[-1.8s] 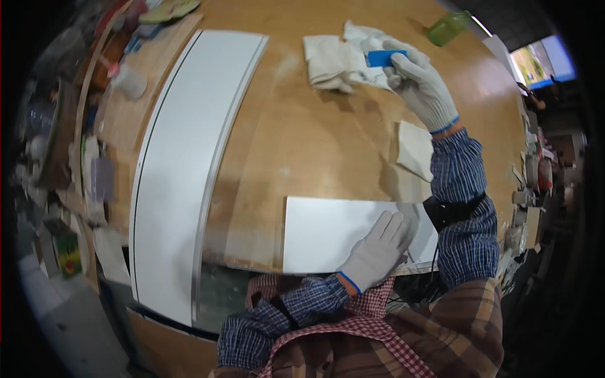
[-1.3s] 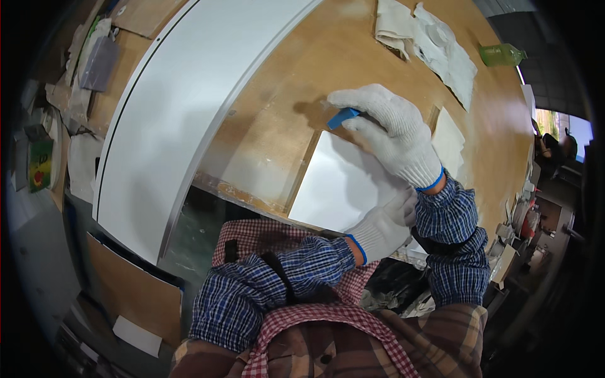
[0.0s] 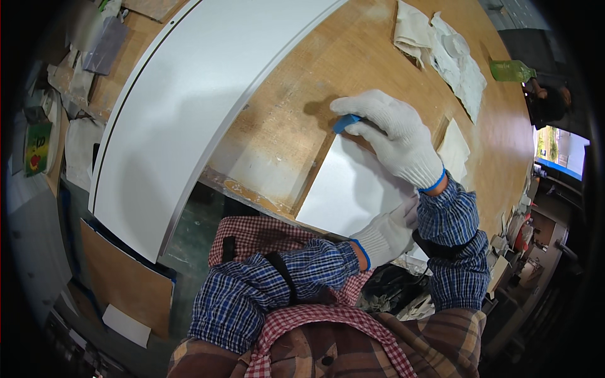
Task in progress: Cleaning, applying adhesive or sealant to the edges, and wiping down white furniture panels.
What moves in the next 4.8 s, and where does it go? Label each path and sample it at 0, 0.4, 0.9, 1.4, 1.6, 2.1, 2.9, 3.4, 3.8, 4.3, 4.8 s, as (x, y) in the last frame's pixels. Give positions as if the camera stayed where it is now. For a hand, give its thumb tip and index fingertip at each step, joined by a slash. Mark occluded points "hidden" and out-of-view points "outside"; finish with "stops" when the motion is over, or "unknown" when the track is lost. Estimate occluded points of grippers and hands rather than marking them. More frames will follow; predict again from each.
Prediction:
small blue scraper: (346, 123) (489, 159) (455, 208) (405, 159) (405, 159) (405, 162) (434, 187) (438, 199) (441, 201) (439, 195) (440, 194)
white grooved furniture panel: (371, 197) (386, 204) (390, 208) (387, 207) (388, 206) (388, 207) (399, 206) (411, 213) (401, 212) (406, 213) (400, 213)
left hand: (420, 234)/(417, 201) (408, 240)/(418, 219) (400, 238)/(411, 217) (390, 236)/(389, 226) (395, 234)/(394, 225) (392, 235)/(391, 225) (385, 224)/(402, 207) (389, 222)/(403, 210) (364, 229)/(383, 219) (346, 228)/(365, 217) (351, 226)/(367, 214)
right hand: (354, 127)/(342, 106) (496, 165)/(493, 136) (460, 210)/(465, 194) (401, 162)/(402, 143) (401, 163)/(404, 144) (401, 165)/(402, 147) (430, 190)/(433, 176) (432, 200)/(433, 187) (442, 206)/(439, 191) (442, 199)/(438, 188) (441, 200)/(443, 184)

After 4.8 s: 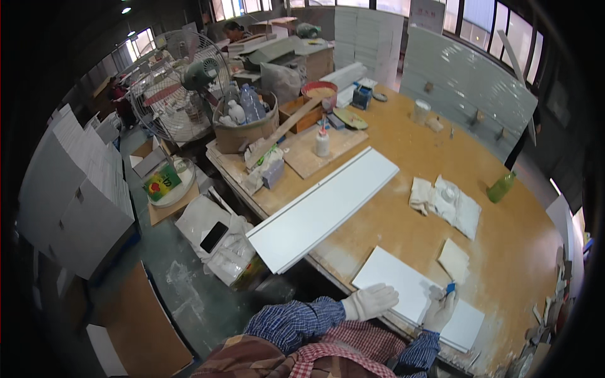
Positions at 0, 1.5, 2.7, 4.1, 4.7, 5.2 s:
small blue scraper: (450, 288) (471, 239) stops
crumpled cream cloth: (421, 195) (421, 195) (426, 193) (426, 274) (412, 250) (416, 281)
left hand: (386, 311)/(395, 299) (373, 320)/(385, 310) (384, 318)/(397, 308) (381, 311)/(393, 303) (377, 314)/(390, 305) (371, 313)/(382, 304)
right hand: (453, 294)/(455, 285) (465, 245)/(472, 248) (417, 192)/(428, 185) (442, 275)/(436, 271) (420, 246)/(424, 250) (435, 281)/(427, 273)

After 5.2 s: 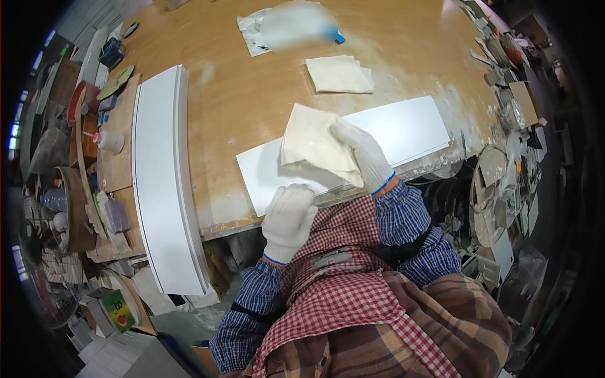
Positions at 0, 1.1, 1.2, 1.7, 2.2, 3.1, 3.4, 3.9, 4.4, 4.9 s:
crumpled cream cloth: (317, 144) (304, 174) (311, 170) (423, 107) (413, 133) (400, 128) (285, 153) (303, 180) (357, 136) (437, 122)
white grooved furniture panel: (348, 151) (362, 143) (362, 142) (349, 144) (348, 150) (346, 149) (343, 151) (351, 147) (359, 148) (357, 144)
left hand: (312, 210)/(312, 192) (269, 184)/(266, 172) (267, 182)/(267, 173) (259, 187)/(258, 179) (253, 208)/(244, 201) (276, 210)/(250, 190) (277, 211)/(255, 191) (266, 212)/(249, 191) (246, 198)/(233, 181) (242, 195)/(228, 179)
right hand: (337, 124)/(319, 122) (294, 184)/(294, 170) (297, 184)/(298, 168) (418, 96)/(418, 89) (398, 129)/(400, 113) (382, 122)/(382, 109) (261, 167)/(255, 153) (305, 191)/(297, 169) (335, 141)/(341, 122) (429, 111)/(431, 101)

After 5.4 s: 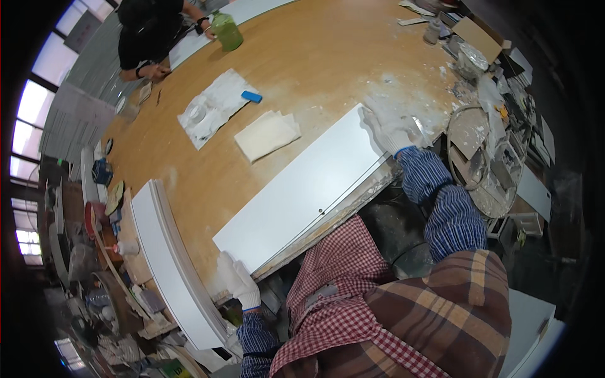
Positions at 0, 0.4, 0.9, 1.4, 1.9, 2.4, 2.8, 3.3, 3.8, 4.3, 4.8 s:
crumpled cream cloth: (380, 123) (397, 127) (410, 193) (299, 246) (371, 118) (306, 210) (307, 180) (346, 146) (262, 284) (278, 269) (327, 146)
white grooved furniture panel: (302, 189) (314, 214) (302, 188) (317, 204) (310, 203) (309, 199) (309, 205) (302, 218) (297, 225) (293, 221) (304, 210)
left hand: (238, 265)/(223, 255) (261, 296)/(246, 281) (248, 292)/(245, 281) (255, 278)/(263, 269) (248, 283)/(261, 274) (248, 279)/(261, 270) (250, 275)/(263, 265) (238, 278)/(258, 257) (228, 288)/(259, 257) (266, 276)/(268, 259) (263, 292)/(264, 278)
right hand: (368, 115)/(366, 100) (394, 123)/(392, 107) (425, 174)/(414, 171) (290, 268)/(278, 257) (363, 121)/(364, 115) (301, 230)/(300, 221) (293, 191)/(293, 181) (326, 149)/(328, 138) (267, 294)/(252, 291) (282, 280)/(278, 272) (316, 160)/(312, 143)

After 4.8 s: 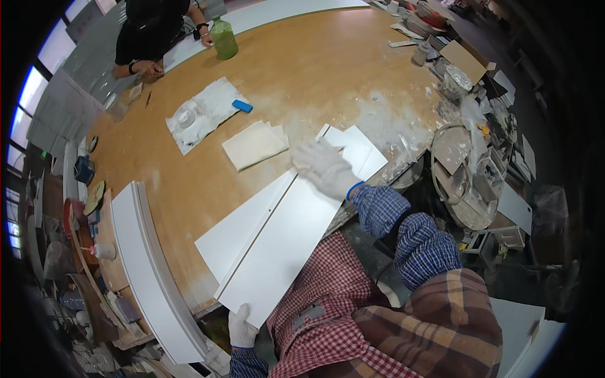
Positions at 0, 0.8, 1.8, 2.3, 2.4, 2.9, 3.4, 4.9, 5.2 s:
small blue scraper: (242, 106) (242, 106) (242, 106) (242, 106) (242, 106) (242, 106) (242, 106) (215, 263) (208, 267)
crumpled cream cloth: (314, 159) (354, 143) (297, 167) (252, 306) (270, 283) (297, 228) (351, 132) hidden hidden
white grooved furniture panel: (288, 222) (290, 219) (282, 230) (284, 228) (284, 228) (284, 223) (286, 219) (258, 272) (256, 271)
left hand: (245, 305)/(244, 291) (226, 300)/(237, 298) (225, 293)/(242, 282) (212, 303)/(240, 280) (228, 297)/(243, 280) (239, 291)/(242, 280) (238, 292)/(242, 282) (248, 293)/(256, 280) (249, 290)/(257, 277)
right hand: (303, 172)/(299, 155) (339, 147)/(342, 137) (285, 174)/(280, 156) (263, 322)/(253, 319) (278, 295)/(269, 289) (297, 233)/(297, 227) (342, 128)/(339, 116) (207, 267)/(200, 262) (199, 275)/(193, 266)

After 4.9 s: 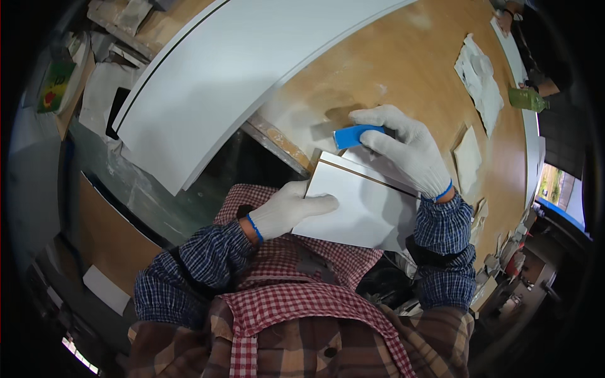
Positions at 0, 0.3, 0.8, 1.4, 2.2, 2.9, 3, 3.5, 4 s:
small blue scraper: (357, 136) (340, 127) (330, 126) (341, 135) (341, 133) (489, 268) (477, 269) (463, 260) (461, 258)
white grooved furniture panel: (369, 208) (369, 204) (368, 206) (368, 204) (365, 207) (393, 192) (382, 186) (355, 176) (353, 172)
left hand: (333, 201)/(340, 193) (338, 201)/(343, 193) (337, 201)/(342, 193) (339, 201)/(343, 192) (335, 202)/(341, 195) (311, 163)/(310, 154) (296, 161)/(296, 148) (264, 148)/(259, 146) (263, 145)/(255, 143)
right hand: (371, 142)/(360, 117) (353, 129)/(351, 105) (350, 114)/(351, 122) (352, 140)/(353, 117) (353, 140)/(353, 115) (482, 270)/(486, 265) (469, 270)/(474, 267) (453, 259)/(459, 257) (451, 256)/(459, 253)

